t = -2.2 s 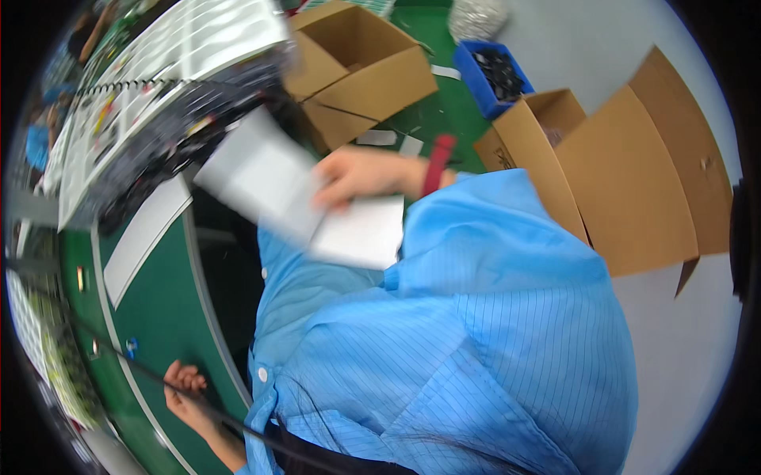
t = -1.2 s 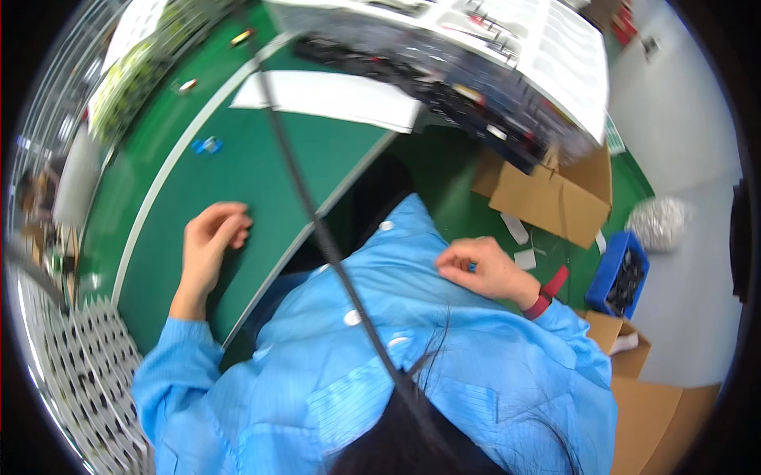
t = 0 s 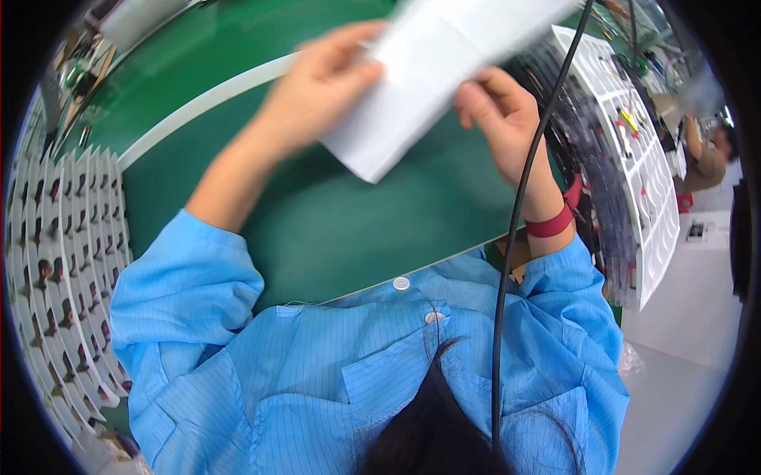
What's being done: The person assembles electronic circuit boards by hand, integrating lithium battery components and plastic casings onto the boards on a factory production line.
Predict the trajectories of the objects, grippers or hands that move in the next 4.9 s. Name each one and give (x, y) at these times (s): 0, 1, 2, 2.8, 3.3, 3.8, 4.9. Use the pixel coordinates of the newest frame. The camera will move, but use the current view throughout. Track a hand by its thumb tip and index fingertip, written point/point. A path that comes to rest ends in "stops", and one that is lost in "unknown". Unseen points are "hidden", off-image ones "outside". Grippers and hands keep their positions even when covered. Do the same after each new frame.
stack of white adhesive strip sheets: (434, 59) (288, 86) (301, 87) stops
black circuit board with battery: outside outside outside outside (307, 45) (327, 56) (355, 62)
left hand: (376, 69)/(378, 34) (310, 134)/(319, 87) (322, 134)/(328, 82) (337, 91)/(342, 87) (295, 47)/(317, 48) (309, 71)/(317, 25) (339, 68)/(352, 64)
right hand: (465, 84)/(450, 69) (316, 39)/(330, 34) (336, 35)/(349, 42) outside (351, 47)/(338, 39) (368, 48)/(360, 43) (378, 35)/(362, 32)

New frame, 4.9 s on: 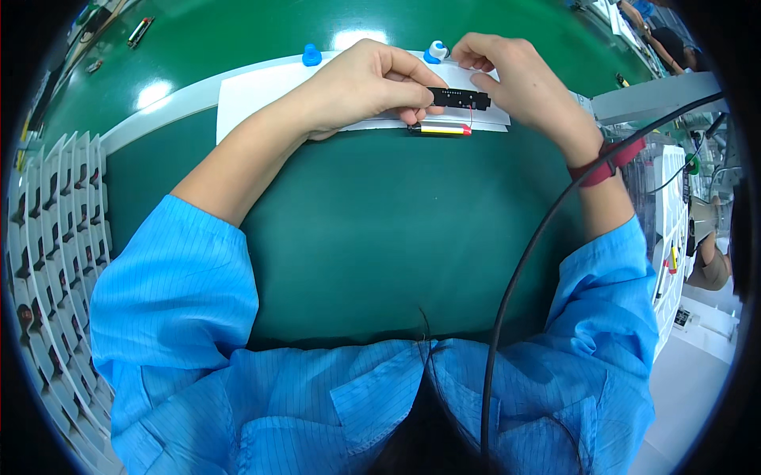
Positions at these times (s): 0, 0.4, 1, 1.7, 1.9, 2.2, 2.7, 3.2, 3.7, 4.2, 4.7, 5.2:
black circuit board with battery: (454, 104) (456, 115) (451, 97) (447, 91) (449, 91) (453, 94) (456, 132) (460, 114) (459, 106) (460, 101) (447, 91) (437, 66)
white adhesive tape strip: hidden hidden (477, 82) (455, 86) (455, 86) (457, 89) (461, 124) (468, 95) (469, 86) (470, 79) (461, 68) (488, 15)
left hand: (428, 100)/(442, 94) (433, 112)/(443, 107) (432, 84)/(440, 84) (432, 75)/(438, 81) (438, 79)/(440, 82) (439, 93)/(438, 83) (447, 96)/(461, 114) (462, 107)/(468, 111) (460, 100)/(468, 101) (467, 91)/(478, 97) (453, 92)/(461, 82) (431, 66)/(450, 69)
right hand: (484, 64)/(465, 51) (476, 76)/(470, 64) (518, 72)/(517, 68) (486, 84)/(495, 81) (486, 83)/(495, 80) (480, 89)/(493, 87) (496, 110)/(489, 91) (483, 90)/(496, 74) (468, 105)/(480, 96) (486, 85)/(500, 70) (475, 63)/(482, 37) (497, 18)/(501, 15)

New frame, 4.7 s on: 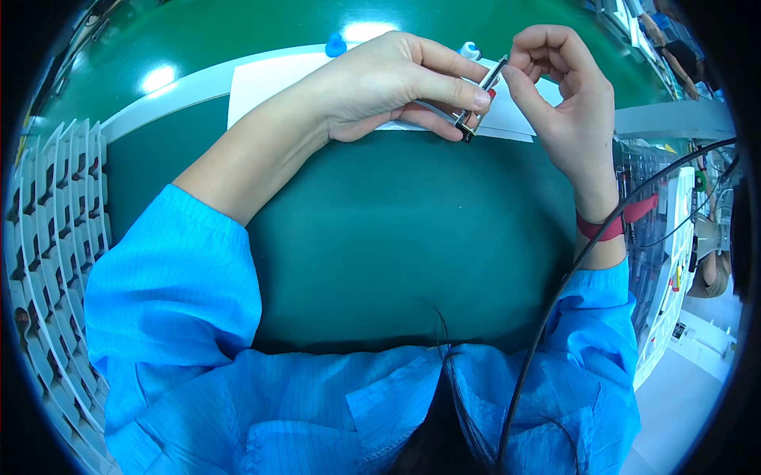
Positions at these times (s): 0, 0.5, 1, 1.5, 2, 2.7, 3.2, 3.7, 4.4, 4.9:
black circuit board with battery: (480, 97) (472, 71) (480, 73) (482, 81) (483, 78) (485, 68) (482, 88) (530, 41) (562, 46) (562, 46)
black circuit board with battery: hidden hidden outside outside outside outside outside outside (463, 100) (468, 120)
white adhesive tape strip: (493, 74) (512, 16) outside outside hidden hidden hidden hidden hidden hidden
left hand: (485, 98)/(490, 86) (463, 69)/(480, 72) (468, 70)/(482, 71) (472, 84)/(479, 71) (477, 93)/(473, 68) (482, 105)/(483, 72) (477, 120)/(477, 98) outside (438, 88)/(441, 72) (443, 111)/(450, 105)
right hand: (508, 69)/(517, 42) (522, 20)/(526, 17) (498, 68)/(481, 69) (502, 78)/(500, 65) (498, 72)/(500, 60) (492, 76)/(503, 61) (507, 75)/(495, 57) (548, 40)/(553, 36) (492, 83)/(481, 82) (508, 75)/(498, 60)

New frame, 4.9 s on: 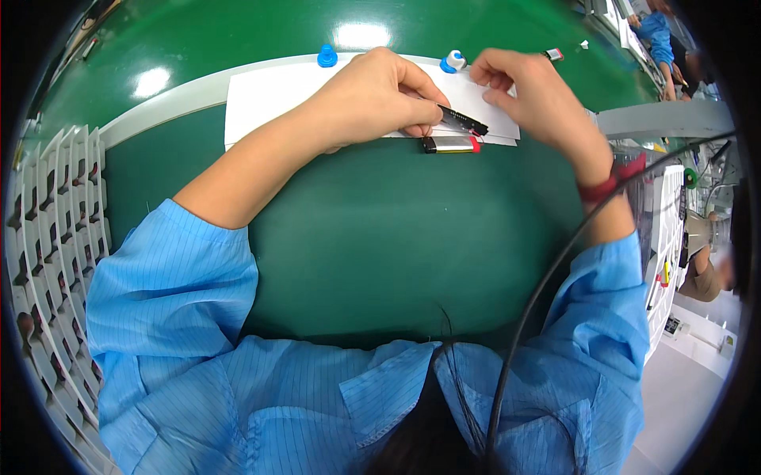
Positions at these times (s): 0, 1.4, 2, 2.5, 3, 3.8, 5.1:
black circuit board with battery: (458, 126) (454, 103) (460, 105) (474, 144) (474, 140) (481, 127) (479, 135)
white adhesive tape strip: hidden (457, 96) (456, 98) (468, 131) (468, 128) (481, 110) (483, 114)
left hand: (434, 117)/(441, 111) (439, 84)/(439, 87) (437, 93)/(438, 90) (469, 134)/(473, 145) (472, 132)/(476, 141) (480, 122)/(482, 129) (474, 136)/(479, 131)
right hand: (498, 82)/(489, 67) (483, 100)/(492, 95) (481, 97)/(495, 89) (487, 116)/(497, 91) (489, 112)/(502, 94) (498, 99)/(517, 85) (496, 124)/(519, 105)

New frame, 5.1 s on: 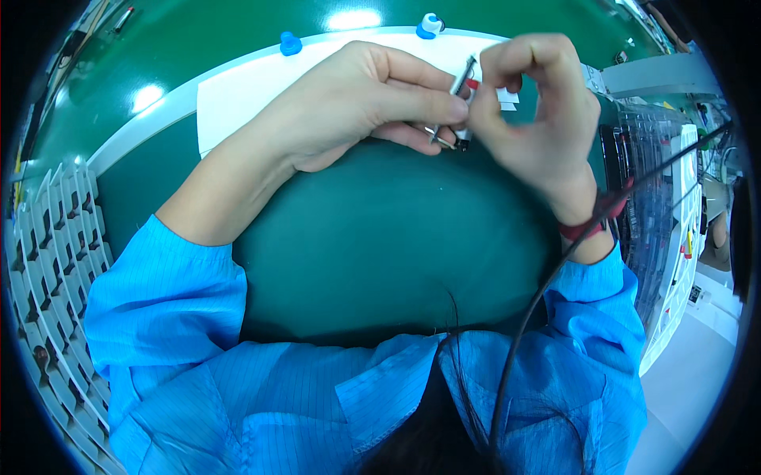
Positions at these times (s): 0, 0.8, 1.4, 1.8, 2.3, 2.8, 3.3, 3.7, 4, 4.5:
black circuit board with battery: (458, 103) (446, 89) (430, 48) (423, 35) (427, 51) (438, 48) (446, 55) (445, 58) (445, 48) (440, 57)
white adhesive tape strip: (461, 80) (451, 60) (434, 16) outside hidden hidden hidden (577, 0) stops
left hand: (456, 106)/(465, 100) (452, 99)/(461, 94) (424, 49)/(447, 53) (417, 36)/(443, 38) (420, 50)/(441, 45) (426, 59)/(440, 50) (439, 75)/(441, 53) (439, 77)/(444, 58) (450, 98)/(453, 75) (441, 99)/(448, 84)
right hand: (481, 89)/(501, 63) (473, 55)/(484, 23) (479, 25)/outside outside (469, 36)/(434, 25) (472, 42)/(455, 34) (448, 44)/(453, 36) (446, 47)/(452, 39) (443, 47)/(450, 36) (467, 41)/(454, 29)

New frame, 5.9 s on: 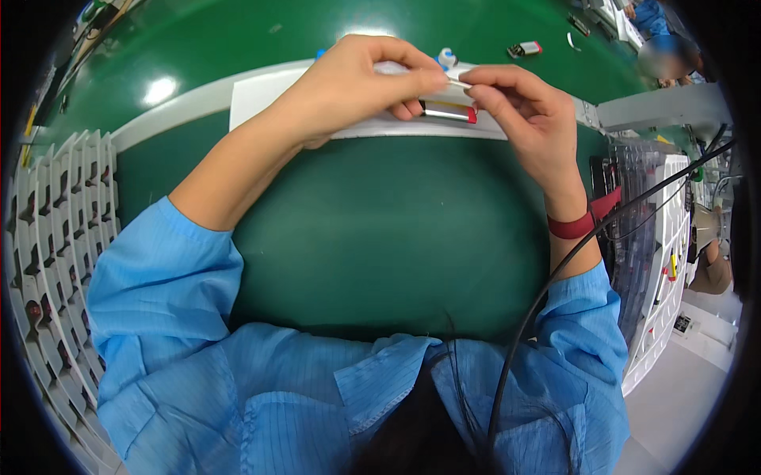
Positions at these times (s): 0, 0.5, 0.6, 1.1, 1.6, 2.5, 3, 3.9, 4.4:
black circuit board with battery: (447, 100) (453, 126) (452, 124) (454, 123) (453, 107) (450, 105) (450, 107) (453, 100) (449, 95)
white adhesive tape strip: hidden hidden hidden hidden (468, 89) (454, 99) (453, 101) (457, 90) (455, 87)
left hand: (428, 79)/(432, 76) (428, 119)/(436, 118) (428, 116)/(436, 115) (435, 114)/(443, 108) (432, 87)/(438, 88) (433, 84)/(438, 87) (434, 92)/(438, 90) (435, 89)/(438, 86) (433, 85)/(435, 84)
right hand: (478, 92)/(471, 77) (489, 107)/(482, 95) (491, 106)/(483, 96) (492, 102)/(490, 91) (507, 94)/(504, 79) (487, 101)/(489, 91) (482, 100)/(489, 90) (478, 104)/(482, 85) (482, 97)/(489, 80)

